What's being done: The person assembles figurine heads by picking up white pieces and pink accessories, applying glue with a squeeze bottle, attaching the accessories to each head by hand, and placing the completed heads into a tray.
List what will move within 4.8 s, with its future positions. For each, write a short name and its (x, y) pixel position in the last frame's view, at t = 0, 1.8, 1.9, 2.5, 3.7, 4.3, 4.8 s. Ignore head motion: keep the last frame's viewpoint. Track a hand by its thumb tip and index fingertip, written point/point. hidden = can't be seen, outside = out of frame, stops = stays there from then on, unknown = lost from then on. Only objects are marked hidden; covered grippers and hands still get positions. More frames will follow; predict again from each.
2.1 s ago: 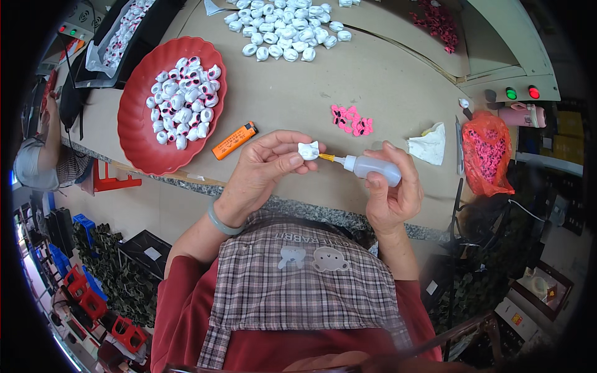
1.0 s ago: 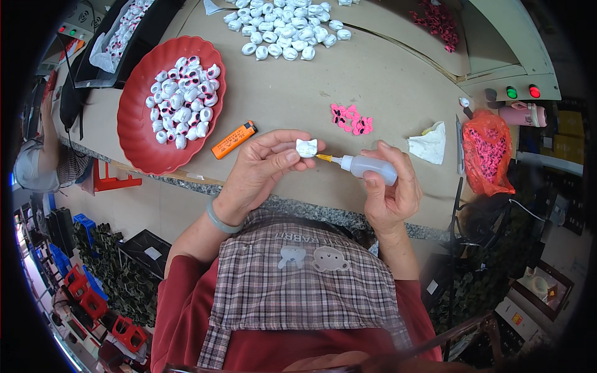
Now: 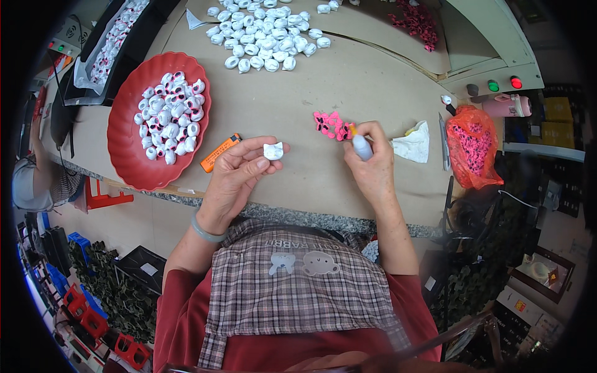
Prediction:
glue squeeze bottle with yellow tip: (361, 145) (335, 176) (332, 175) (328, 176) (342, 157) (342, 169) (344, 167)
white figurine head: (273, 151) (298, 175) (298, 171) (293, 168) (162, 117) hidden hidden
left hand: (265, 160)/(273, 138) (294, 182)/(301, 163) (295, 179)/(301, 162) (292, 175)/(295, 159) (173, 130)/(169, 112) (235, 74)/(246, 60) (262, 99)/(268, 79)
right hand: (348, 144)/(353, 136) (311, 181)/(314, 175) (308, 176)/(314, 171) (301, 173)/(315, 164) (317, 158)/(313, 154) (319, 172)/(318, 167) (332, 169)/(331, 153)

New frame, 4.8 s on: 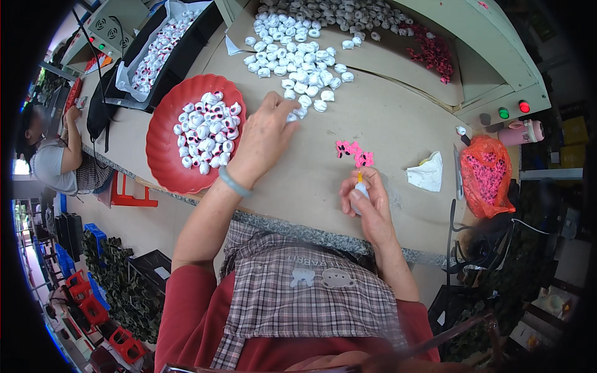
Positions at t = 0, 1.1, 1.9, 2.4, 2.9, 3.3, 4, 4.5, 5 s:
glue squeeze bottle with yellow tip: (360, 191) (371, 193) (363, 195) (360, 194) (364, 195) (363, 194) (367, 194) (363, 193) (381, 165)
white figurine head: (291, 117) (316, 177) (314, 175) (316, 177) (315, 177) (314, 178) (314, 177) (315, 177) (302, 170)
left hand: (291, 126)/(297, 108) (310, 183)/(318, 167) stops
right hand: (349, 192)/(349, 179) (367, 196)/(384, 173) (354, 198)/(377, 175) (351, 198)/(373, 174) (356, 201)/(377, 177) (355, 198)/(377, 175) (359, 198)/(380, 176) (357, 198)/(375, 175) (371, 170)/(385, 156)

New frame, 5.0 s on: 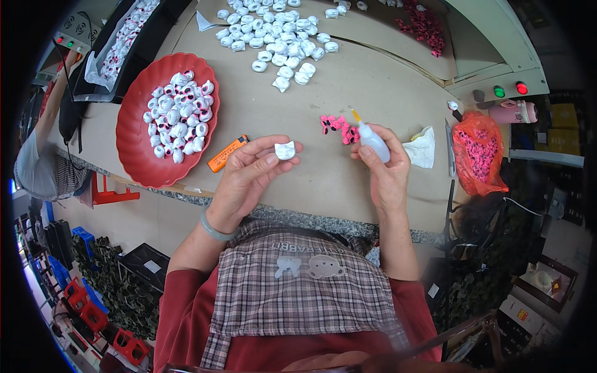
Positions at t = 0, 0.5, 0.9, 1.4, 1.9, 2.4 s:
glue squeeze bottle with yellow tip: (372, 142) (333, 133) (339, 126) (351, 163) (343, 165) (337, 173)
white figurine head: (285, 150) (260, 140) (259, 141) (297, 161) (300, 166) (299, 165)
pink miniature sunglasses: hidden hidden (323, 127) (310, 167) (304, 172) (303, 171)
left hand: (276, 155)/(288, 137) (251, 146)/(261, 128) (249, 147)/(259, 127) (286, 165)/(296, 149) (295, 171)/(302, 154) (298, 175)/(302, 154)
right hand: (361, 147)/(376, 132) (340, 130)/(330, 124) (333, 128)/(328, 123) (322, 170)/(320, 161) (315, 172)/(317, 166) (309, 172)/(320, 163)

